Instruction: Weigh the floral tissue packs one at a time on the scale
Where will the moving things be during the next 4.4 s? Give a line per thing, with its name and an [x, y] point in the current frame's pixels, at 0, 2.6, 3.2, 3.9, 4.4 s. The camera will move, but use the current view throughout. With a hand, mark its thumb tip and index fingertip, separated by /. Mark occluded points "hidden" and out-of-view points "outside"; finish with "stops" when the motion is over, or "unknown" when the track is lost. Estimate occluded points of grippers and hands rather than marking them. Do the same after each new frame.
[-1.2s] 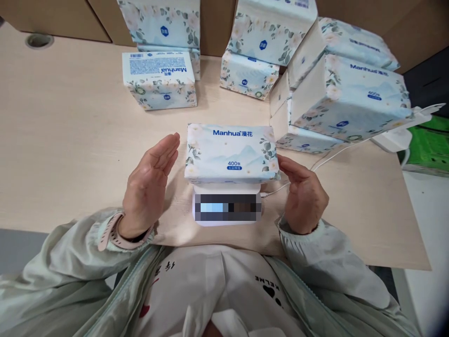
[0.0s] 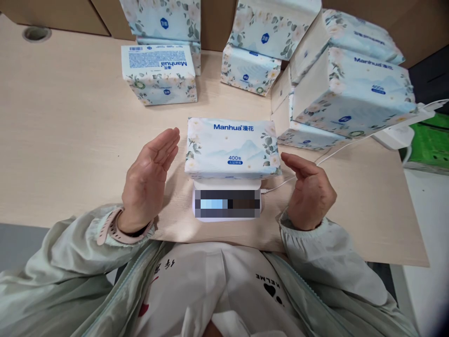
floral tissue pack: [274, 24] [244, 95] [229, 139] stops
left hand: [147, 152]/[172, 134] [192, 118]/[224, 75] [134, 161]/[163, 115] [137, 158]/[168, 123] [140, 164]/[172, 124]
right hand: [306, 175]/[290, 159] [281, 152]/[290, 89] [293, 169]/[290, 144] [290, 171]/[276, 150] [291, 174]/[279, 151]

